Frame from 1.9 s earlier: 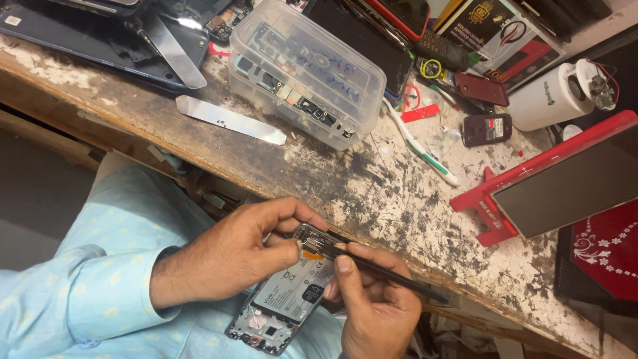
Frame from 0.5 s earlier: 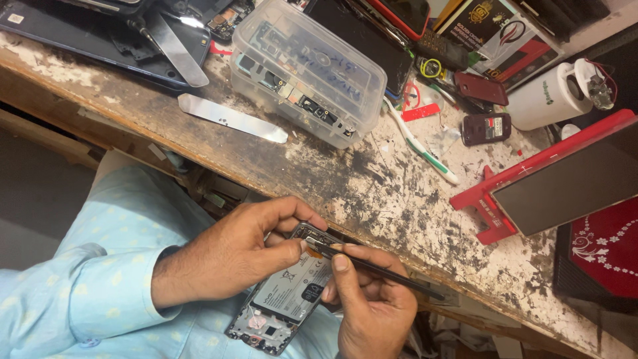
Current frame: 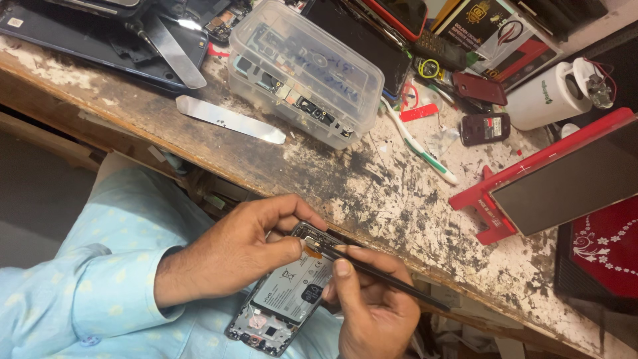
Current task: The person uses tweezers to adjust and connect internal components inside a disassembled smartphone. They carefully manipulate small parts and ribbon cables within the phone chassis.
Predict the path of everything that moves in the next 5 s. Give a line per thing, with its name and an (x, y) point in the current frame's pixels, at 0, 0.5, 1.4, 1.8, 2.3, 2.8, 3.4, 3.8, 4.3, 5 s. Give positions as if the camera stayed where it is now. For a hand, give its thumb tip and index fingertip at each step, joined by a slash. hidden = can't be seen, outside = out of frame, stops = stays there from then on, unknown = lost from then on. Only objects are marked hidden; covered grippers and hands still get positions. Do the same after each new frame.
opened smartphone chassis with battery: (290, 288) (295, 293) (284, 301) (283, 298) (285, 303) (276, 294) (270, 298) (279, 297) stops
black tweezers: (384, 277) (470, 292) (335, 221) (334, 217) (333, 221) (421, 238) (368, 248) (367, 227) (380, 240) (377, 241)
left hand: (298, 252)/(324, 230) (303, 254)/(332, 232) (291, 261)/(326, 237) (293, 258)/(321, 234) (292, 263)/(320, 237) (284, 253)/(311, 230) (281, 260)/(308, 236) (288, 259)/(314, 233) (297, 261)/(325, 236) (294, 261)/(319, 237)
right hand: (342, 266)/(355, 254) (459, 284)/(443, 264) (302, 252)/(323, 221) (311, 249)/(323, 223) (309, 250)/(322, 224) (429, 232)/(396, 232) (336, 252)/(348, 237) (347, 234)/(353, 221) (350, 248)/(361, 233) (348, 249)/(358, 234)

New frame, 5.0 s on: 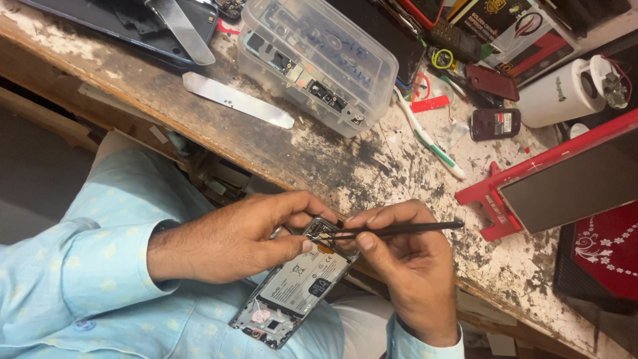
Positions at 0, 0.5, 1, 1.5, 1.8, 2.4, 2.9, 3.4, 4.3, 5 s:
opened smartphone chassis with battery: (295, 282) (294, 288) (285, 274) (294, 282) (295, 272) (297, 250) (326, 181) (331, 164) (334, 172) (330, 172)
black tweezers: (395, 229) (391, 221) (375, 188) (403, 243) (374, 288) (327, 256) (355, 192) (353, 186) (393, 246) (349, 185)
left hand: (307, 247)/(332, 223) (309, 252)/(337, 225) (300, 240)/(324, 220) (306, 245)/(332, 221) (300, 225)/(332, 196) (293, 203)/(325, 172) (326, 123)/(358, 92) (325, 112)/(359, 84) (323, 124)/(361, 94) (321, 123)/(359, 94)
right hand: (364, 236)/(375, 222) (361, 232)/(365, 219) (356, 200)/(359, 192) (362, 247)/(375, 235) (326, 274)/(337, 274) (310, 249)/(327, 244) (338, 184)/(352, 171) (339, 192)/(359, 183) (379, 258)/(378, 240) (339, 194)/(356, 171)

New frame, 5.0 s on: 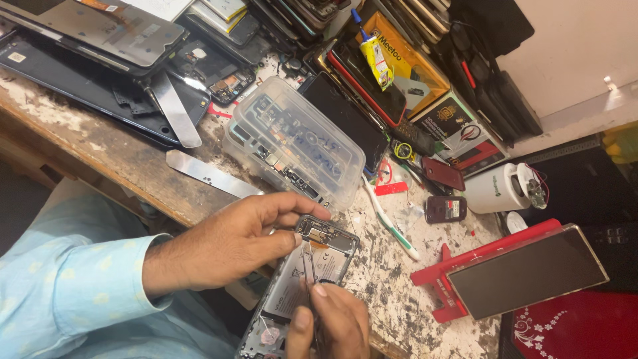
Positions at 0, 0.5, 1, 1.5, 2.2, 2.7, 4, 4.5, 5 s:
opened smartphone chassis with battery: (297, 292) (296, 290) (298, 290) (296, 290) (297, 310) (296, 311) (298, 310) (296, 308) (283, 306)
black tweezers: (313, 299) (307, 292) (307, 295) (304, 300) (374, 297) (371, 288) (378, 289) (375, 281) (368, 260)
left hand: (294, 246)/(328, 221) (297, 244)/(330, 219) (298, 245)/(331, 221) (297, 247)/(331, 224) (299, 252)/(334, 233) (304, 255)/(337, 238) (302, 260)/(337, 245) (301, 266)/(335, 250) (293, 269)/(334, 255)
right hand: (303, 306)/(320, 288) (297, 290)/(312, 280) (296, 292)/(311, 280) (294, 307)/(306, 295) (323, 268)/(373, 236) (325, 265)/(365, 238) (329, 272)/(370, 241) (326, 264)/(362, 232) (317, 266)/(343, 223)

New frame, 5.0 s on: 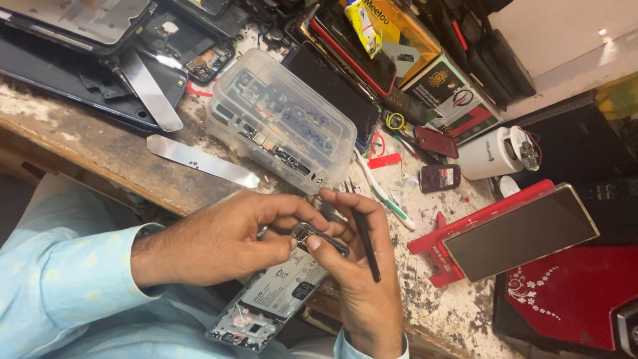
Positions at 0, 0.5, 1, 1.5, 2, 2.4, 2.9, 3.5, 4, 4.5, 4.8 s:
opened smartphone chassis with battery: (279, 286) (272, 293) (251, 291) (248, 294) (291, 299) (293, 314) (318, 284) (276, 312) (156, 213) (125, 193) (120, 203)
black tweezers: (363, 233) (356, 234) (333, 252) (327, 242) (375, 320) (364, 329) outside (430, 306) (368, 258) hidden hidden
clear plastic box lid: (286, 114) (286, 114) (286, 114) (286, 114) (286, 114) (286, 114) (286, 114) (286, 114) (286, 114) (300, 91) (310, 84)
phone motherboard: (268, 146) (268, 146) (268, 146) (268, 146) (268, 146) (268, 146) (268, 146) (268, 146) (268, 146) (268, 146) (271, 131)
left hand: (286, 249)/(328, 231) (283, 246)/(324, 231) (276, 247)/(300, 217) (274, 245)/(307, 209) (291, 236)/(322, 204) (311, 250)/(333, 233) (287, 226)/(305, 205) (253, 329)/(287, 287) (127, 231)/(150, 190) (91, 212)/(120, 168) (90, 225)/(118, 177)
right hand: (310, 243)/(335, 198) (306, 242)/(332, 207) (303, 237)/(313, 225) (303, 231)/(313, 223) (332, 288)/(366, 275) (322, 312)/(355, 303) (353, 326)/(387, 314) (401, 270)/(413, 263) (391, 250)/(397, 201) (331, 178)/(352, 118) (263, 119)/(270, 89)

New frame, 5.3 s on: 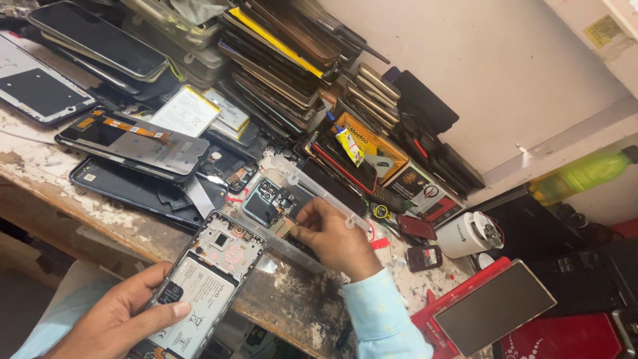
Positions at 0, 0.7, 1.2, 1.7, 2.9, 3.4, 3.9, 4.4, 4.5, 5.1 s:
opened smartphone chassis with battery: (200, 291) (185, 305) (180, 314) (198, 326) outside outside outside outside outside outside
clear plastic box lid: (319, 193) (311, 203) (302, 215) stops
phone motherboard: (287, 223) (293, 230) (293, 242) (302, 268) (292, 307) (283, 312) (281, 313) (283, 315) (283, 315) (288, 313)
left hand: (183, 308)/(195, 279) (165, 314)/(184, 273) (170, 317)/(185, 280) (198, 332)/(202, 290) outside/(276, 337) outside/(273, 333) outside/(274, 340) outside/(281, 340) outside/(280, 333) outside/(284, 334)
right hand: (293, 231)/(301, 222) (290, 252)/(285, 233) (300, 263)/(299, 251) (314, 286)/(324, 244) (319, 334)/(332, 315) (315, 336)/(312, 322) (311, 334)/(311, 319) (314, 336)/(315, 322) (314, 337)/(316, 323) (329, 338)/(323, 328)

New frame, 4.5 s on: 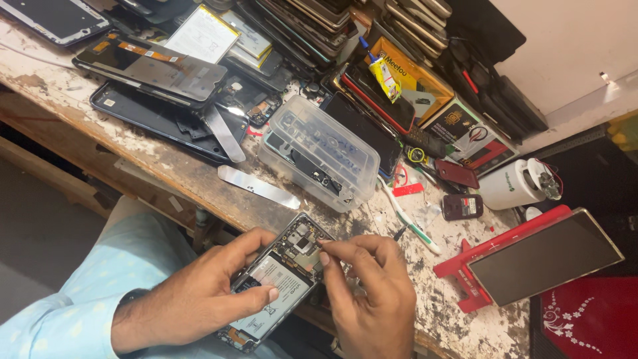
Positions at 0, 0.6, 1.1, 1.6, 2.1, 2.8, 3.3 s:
opened smartphone chassis with battery: (273, 285) (280, 284) (274, 284) (276, 294) (253, 303) (256, 301) (242, 303)
phone motherboard: (303, 246) (311, 247) (304, 247) (303, 254) (290, 258) (291, 258) (277, 257)
left hand: (274, 292)/(291, 255) (278, 291)/(296, 256) (277, 292)/(296, 253) (280, 296)/(292, 267) (271, 257)/(271, 274) (268, 257)/(276, 275) (254, 260)/(272, 266)
right hand: (327, 260)/(329, 245) (344, 263)/(338, 252) (333, 257)/(327, 245) (317, 250)/(317, 233) (302, 263)/(306, 239) (301, 266)/(311, 243) (283, 272)/(298, 259)

